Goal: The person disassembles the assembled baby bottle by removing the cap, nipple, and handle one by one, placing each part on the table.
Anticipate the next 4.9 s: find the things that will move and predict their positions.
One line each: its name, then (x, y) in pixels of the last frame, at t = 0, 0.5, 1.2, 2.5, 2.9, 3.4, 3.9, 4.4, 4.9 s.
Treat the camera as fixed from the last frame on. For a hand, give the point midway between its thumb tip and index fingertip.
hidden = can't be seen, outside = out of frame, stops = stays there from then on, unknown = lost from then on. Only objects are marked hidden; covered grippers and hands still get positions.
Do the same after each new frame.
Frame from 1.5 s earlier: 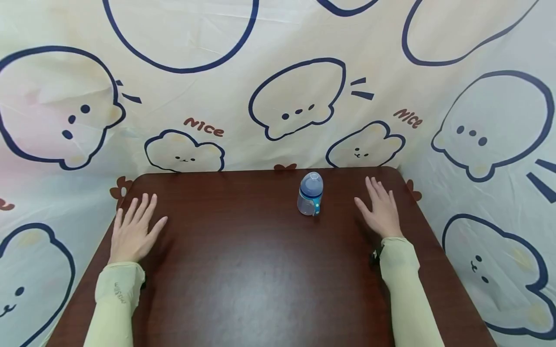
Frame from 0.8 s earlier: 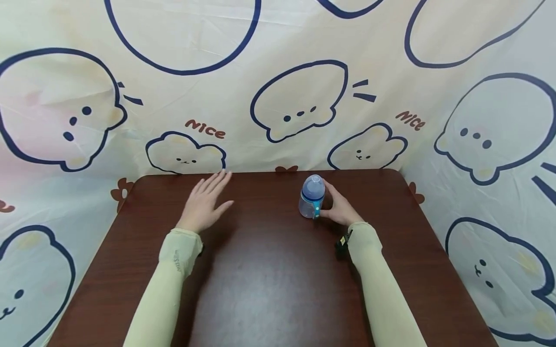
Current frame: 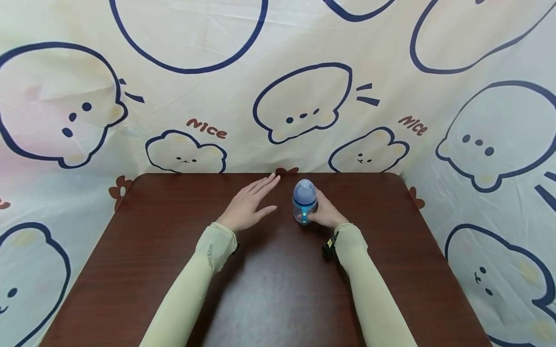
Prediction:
baby bottle with teal handle: (303, 208) (295, 205) (291, 205) stops
clear plastic bottle cap: (305, 190) (286, 195) (282, 197) (277, 197) (278, 196) (277, 196) (276, 195) (270, 196) (269, 196)
nipple with blue screw collar: (304, 195) (290, 198) (285, 200) (282, 198) (283, 198) (281, 201) stops
right hand: (297, 201) (286, 204) (281, 205) stops

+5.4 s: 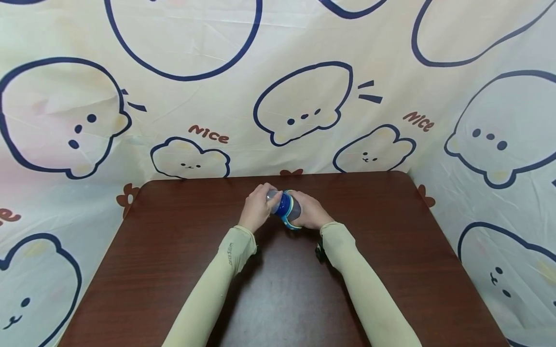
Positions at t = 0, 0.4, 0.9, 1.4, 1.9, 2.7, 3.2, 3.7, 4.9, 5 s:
clear plastic bottle cap: (273, 198) (269, 198) (259, 197) (248, 195) (237, 195) (224, 193) (222, 192) (220, 193) (216, 198) (215, 198)
left hand: (274, 192) (269, 192) (260, 189) (250, 187) (239, 186) (225, 184) (223, 190) (223, 191) (214, 196) (213, 196)

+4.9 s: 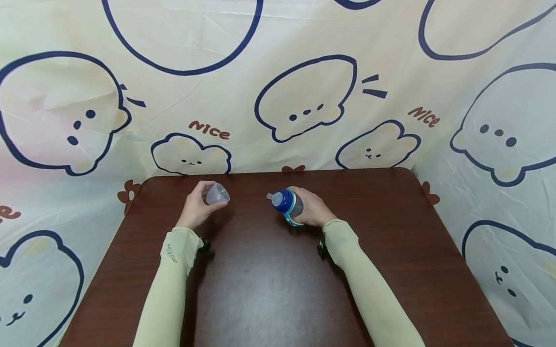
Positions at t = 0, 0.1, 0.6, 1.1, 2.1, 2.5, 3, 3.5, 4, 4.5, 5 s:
clear plastic bottle cap: (217, 195) (216, 195) (212, 196) (208, 199) (209, 198) (207, 198) stops
left hand: (215, 193) (214, 193) (209, 194) (206, 196) (203, 197) (201, 197) (199, 200) stops

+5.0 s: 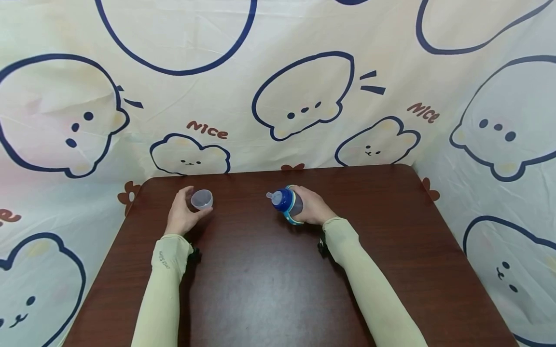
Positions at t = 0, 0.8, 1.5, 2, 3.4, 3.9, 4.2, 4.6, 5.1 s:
left hand: (196, 198) (250, 191) (279, 196) (282, 198) stops

